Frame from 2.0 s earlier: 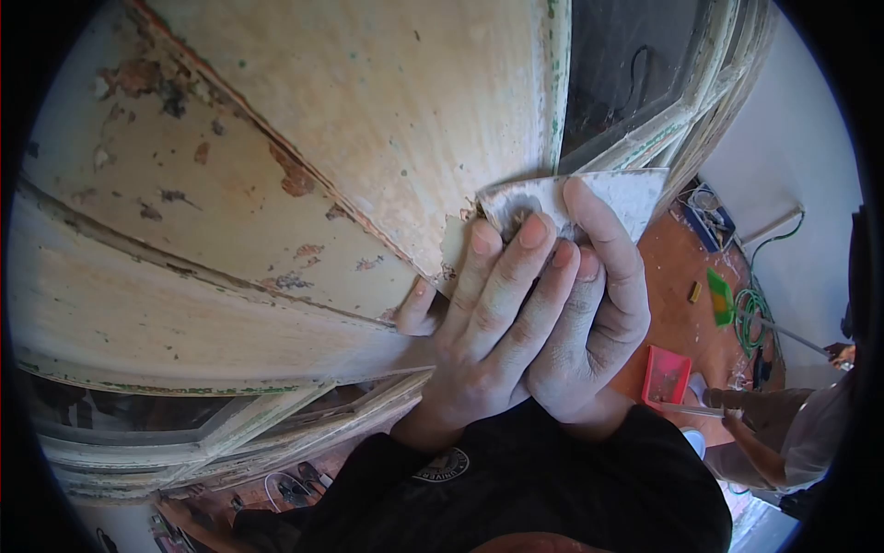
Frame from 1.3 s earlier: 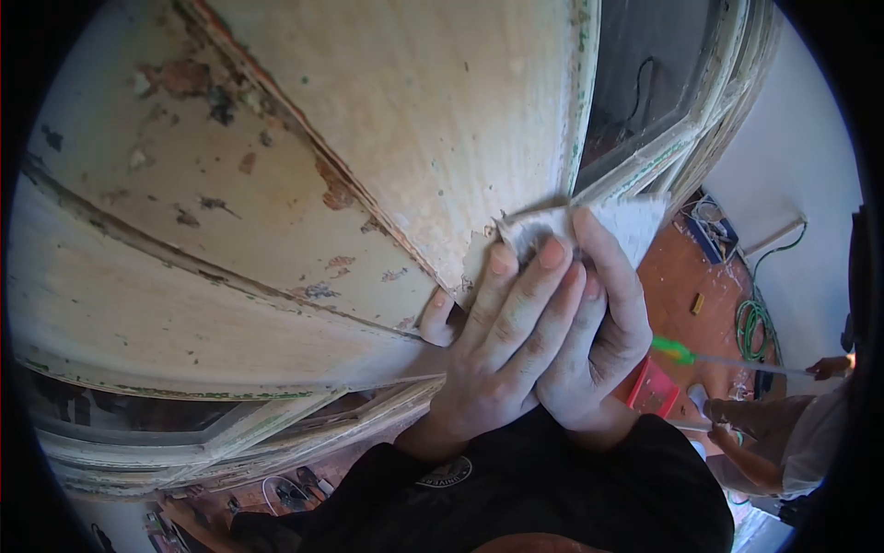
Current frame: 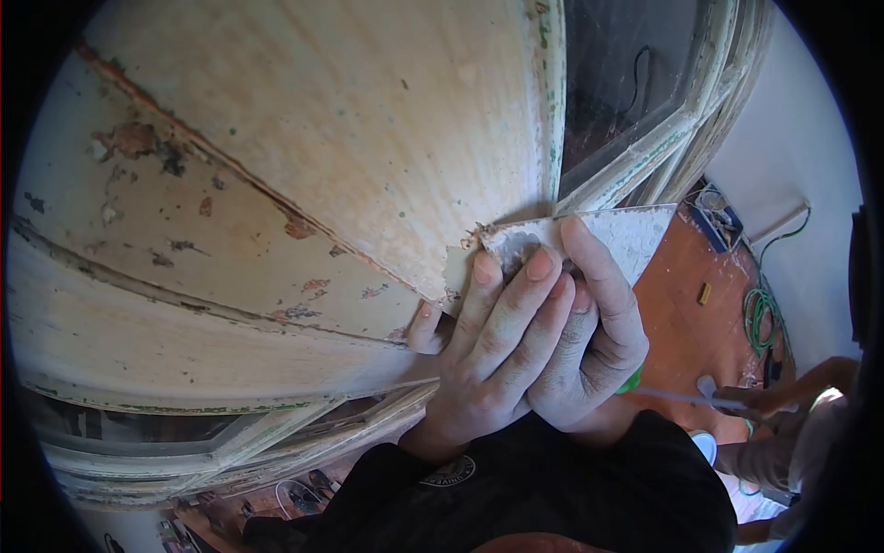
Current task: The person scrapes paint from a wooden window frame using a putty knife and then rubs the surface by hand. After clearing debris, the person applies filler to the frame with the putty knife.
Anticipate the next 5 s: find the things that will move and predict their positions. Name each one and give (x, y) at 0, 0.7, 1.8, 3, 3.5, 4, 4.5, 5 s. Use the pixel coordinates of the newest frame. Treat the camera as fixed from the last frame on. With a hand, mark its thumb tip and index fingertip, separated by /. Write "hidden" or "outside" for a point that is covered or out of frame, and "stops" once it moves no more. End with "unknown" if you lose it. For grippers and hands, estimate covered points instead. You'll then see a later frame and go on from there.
triangular metal putty knife: (587, 249) (579, 249) (597, 248) (597, 252) (605, 252) (611, 244) stops
left hand: (552, 340)/(560, 280) (549, 341)/(551, 280) (567, 334)/(571, 273) (567, 329)/(576, 272) (571, 321)/(579, 262) (576, 312)/(576, 258) (579, 320)/(573, 257) (583, 312)/(563, 257)
right hand: (558, 293)/(574, 231) (552, 297)/(561, 228) (580, 287)/(592, 224) (575, 277)/(557, 220) (576, 286)/(594, 227) (583, 278)/(604, 213) (588, 274)/(595, 209) (595, 280)/(590, 211)

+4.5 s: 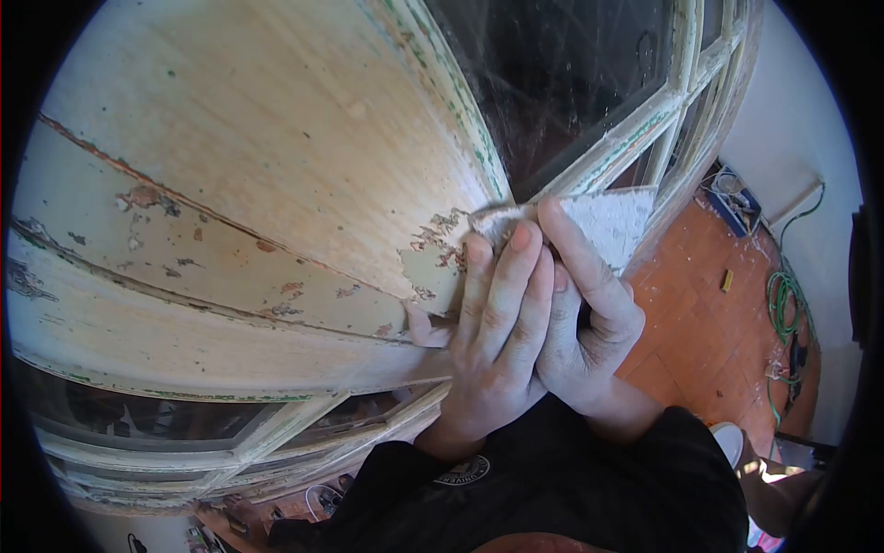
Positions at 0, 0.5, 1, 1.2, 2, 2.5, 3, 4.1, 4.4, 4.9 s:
triangular metal putty knife: (572, 232) (568, 230) (679, 189) (736, 117) (732, 68) (731, 70) (719, 68) (534, 321) (456, 344) (455, 335)
left hand: (552, 312)/(541, 250) (557, 304)/(526, 251) (528, 286)/(513, 272) (488, 237)/(402, 286) (370, 309)/(365, 326) (544, 209)/(404, 226) (573, 189)/(420, 182) (547, 339)/(536, 297) (483, 346)/(487, 316) (492, 342)/(441, 317)
right hand: (550, 266)/(544, 201) (554, 271)/(539, 203) (699, 200)/(745, 156) (736, 125)/(764, 99) (728, 80)/(745, 63) (720, 80)/(740, 66) (718, 86)/(741, 81) (570, 341)/(575, 223) (525, 370)/(496, 301) (514, 359)/(492, 276)

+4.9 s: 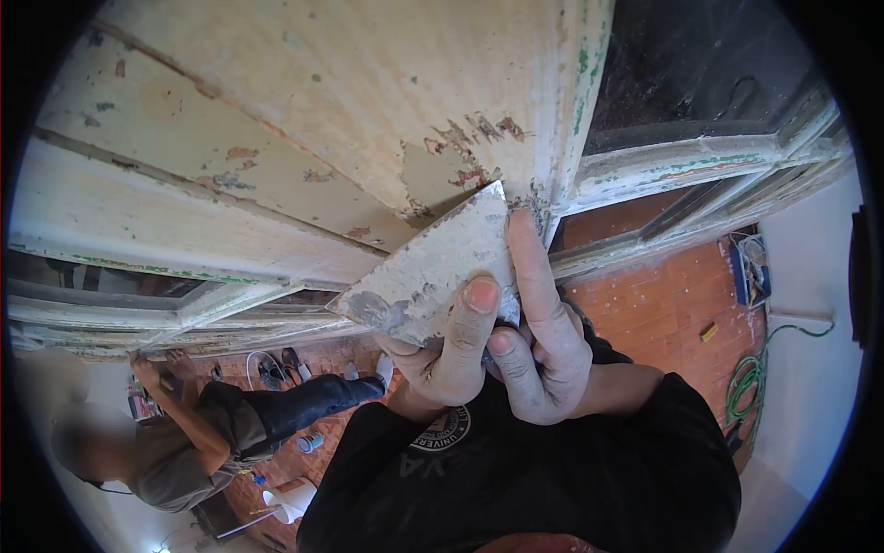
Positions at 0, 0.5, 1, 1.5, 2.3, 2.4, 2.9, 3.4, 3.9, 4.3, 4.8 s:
triangular metal putty knife: (442, 272) (440, 264) (438, 265) (425, 261) (493, 271) (494, 265) (510, 276) (513, 268) stops
left hand: (481, 294)/(434, 243) (485, 272)/(437, 229) (484, 283)/(450, 214) (496, 269)/(462, 239) (423, 285)/(454, 267) (437, 289)/(458, 269) (446, 300)/(475, 275) (466, 296)/(500, 269) (464, 284)/(498, 259) (458, 285)/(490, 261) (457, 280)/(491, 284)
right hand: (498, 329)/(517, 226) (501, 326)/(520, 210) (512, 309)/(522, 203) (514, 322)/(503, 213) (560, 302)/(553, 232) (550, 291)/(540, 253) (573, 309)/(564, 300) (573, 295)/(545, 277) (556, 284)/(539, 272) (550, 293)/(530, 282) (541, 295)/(526, 283)

